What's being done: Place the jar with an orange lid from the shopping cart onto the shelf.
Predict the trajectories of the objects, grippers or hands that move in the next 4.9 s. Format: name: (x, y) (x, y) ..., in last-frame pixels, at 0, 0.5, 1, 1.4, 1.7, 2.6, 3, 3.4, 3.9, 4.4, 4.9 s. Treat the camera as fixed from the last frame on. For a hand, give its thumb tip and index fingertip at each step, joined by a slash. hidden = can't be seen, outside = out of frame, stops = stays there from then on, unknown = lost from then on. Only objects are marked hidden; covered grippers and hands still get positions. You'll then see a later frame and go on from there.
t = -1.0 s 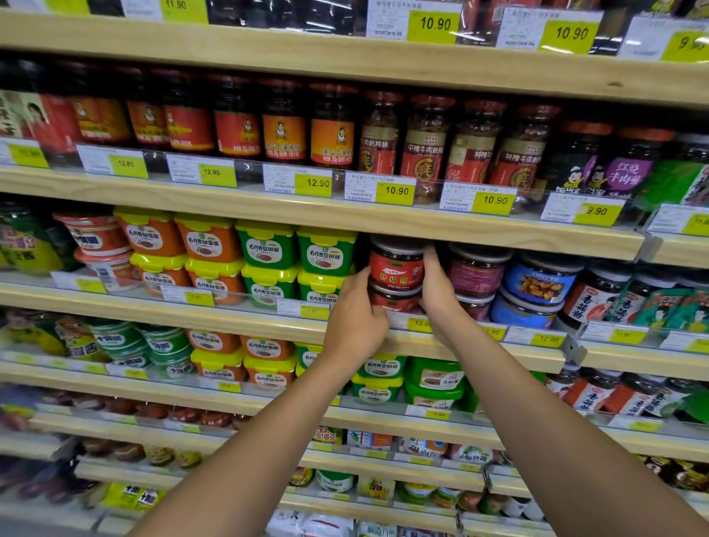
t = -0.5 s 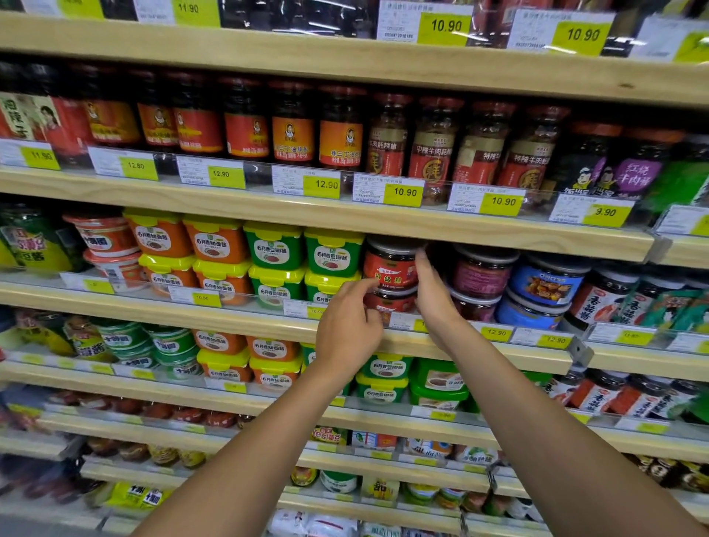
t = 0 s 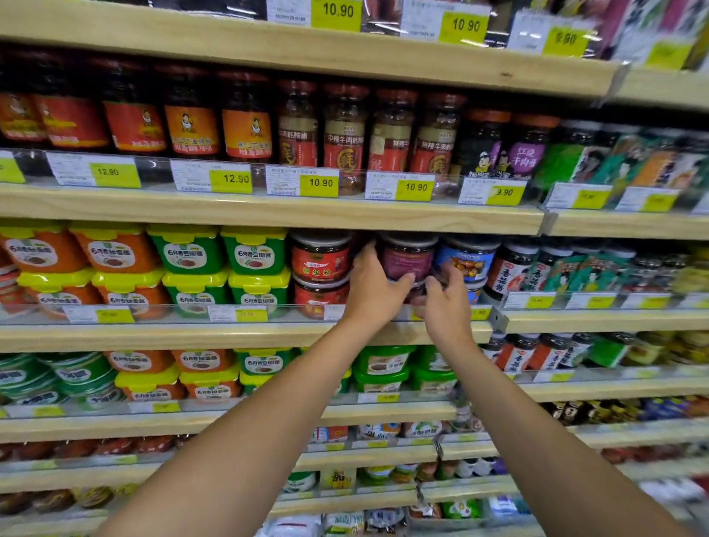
purple-label squat jar: (407, 257) (404, 255) (402, 256) (400, 256) (405, 257) (402, 257) (380, 257) stops
purple-label squat jar: (414, 295) (412, 291) (409, 293) (412, 290) (412, 291) (400, 293) (381, 293) (397, 290) (382, 291) stops
blue-label squat jar: (465, 260) (465, 260) (465, 260) (465, 260) (465, 260) (465, 260) (465, 260) (465, 260) (465, 260) (452, 260) (446, 260)
blue-label squat jar: (470, 293) (470, 293) (470, 293) (470, 293) (470, 293) (470, 293) (470, 293) (470, 293) (458, 292) (454, 292) (452, 296)
left hand: (411, 277)/(377, 244) (415, 269)/(372, 240) (417, 276)/(372, 245) (403, 275)/(371, 245) (413, 284)/(384, 249) (379, 293)/(377, 257) (355, 292)/(359, 259) (384, 296)/(397, 277) (438, 294)/(432, 257) (441, 291)/(439, 260) (433, 288)/(418, 251)
right hand: (428, 275)/(437, 263) (436, 291)/(437, 263) (429, 286)/(434, 253) (426, 285)/(433, 255) (429, 290)/(429, 259) (422, 282)/(423, 250) (400, 286)/(399, 250) (423, 295)/(422, 265) (483, 281)/(486, 262) (471, 284)/(469, 261) (436, 278)/(463, 258)

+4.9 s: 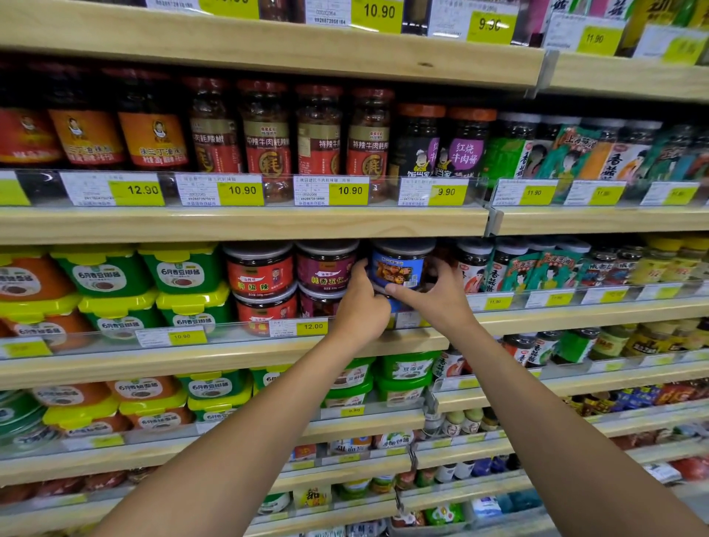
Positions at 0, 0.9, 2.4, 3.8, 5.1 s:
red-label squat jar: (266, 311) (266, 311) (277, 308) (287, 303) (287, 304)
blue-label squat jar: (402, 304) (403, 302) (379, 301) stops
left hand: (382, 296)/(367, 257) (384, 293)/(373, 256) (273, 313)/(224, 279) (284, 299)/(228, 263) (292, 304)/(228, 261)
right hand: (386, 286)/(417, 261) (382, 274)/(425, 253) (379, 286)/(408, 259) (377, 296)/(402, 262) (378, 285)/(403, 262)

